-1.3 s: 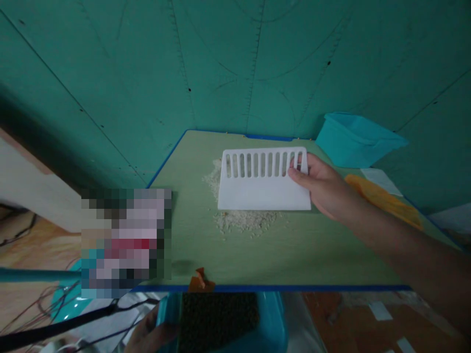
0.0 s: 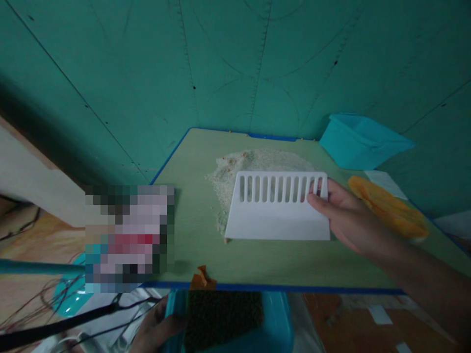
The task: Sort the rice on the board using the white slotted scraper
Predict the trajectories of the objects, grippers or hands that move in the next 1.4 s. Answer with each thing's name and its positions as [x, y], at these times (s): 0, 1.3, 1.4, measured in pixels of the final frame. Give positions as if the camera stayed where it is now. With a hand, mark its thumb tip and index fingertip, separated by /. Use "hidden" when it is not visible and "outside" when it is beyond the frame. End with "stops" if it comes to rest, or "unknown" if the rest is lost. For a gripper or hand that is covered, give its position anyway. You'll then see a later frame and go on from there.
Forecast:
white slotted scraper: [280, 206] [283, 240] [283, 240]
small tan crumb: [227, 240] [231, 290] [231, 293]
right hand: [305, 194]/[298, 185] [310, 224]/[299, 213] [310, 224]/[298, 212]

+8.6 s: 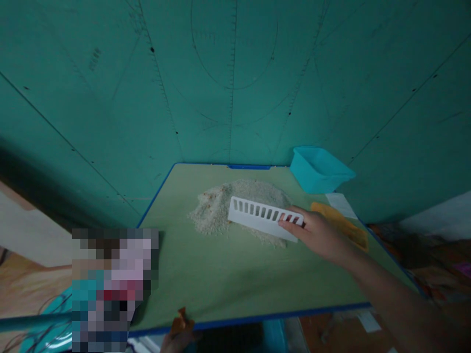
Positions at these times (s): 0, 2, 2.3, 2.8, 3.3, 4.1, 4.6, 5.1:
white slotted scraper: [265, 218] [264, 232] [261, 242] [246, 237] [244, 257] [206, 278] [226, 293] [271, 234]
teal tub with dark green mat: hidden hidden hidden [227, 339] [220, 346] outside outside [232, 351]
pile of white rice: [243, 199] [240, 209] stops
small tan crumb: hidden [214, 249] [214, 249] [214, 249] [214, 249] [214, 249] [215, 300] [226, 311]
small tan crumb: hidden [226, 236] [221, 249] [213, 252] [203, 272] hidden hidden [243, 255]
right hand: [280, 221]/[283, 227] [280, 236]/[284, 242] [279, 245]/[283, 252] [263, 239]/[265, 245] [263, 258]/[266, 266] [227, 264]/[221, 267] [249, 268]/[243, 274] [286, 231]/[281, 229]

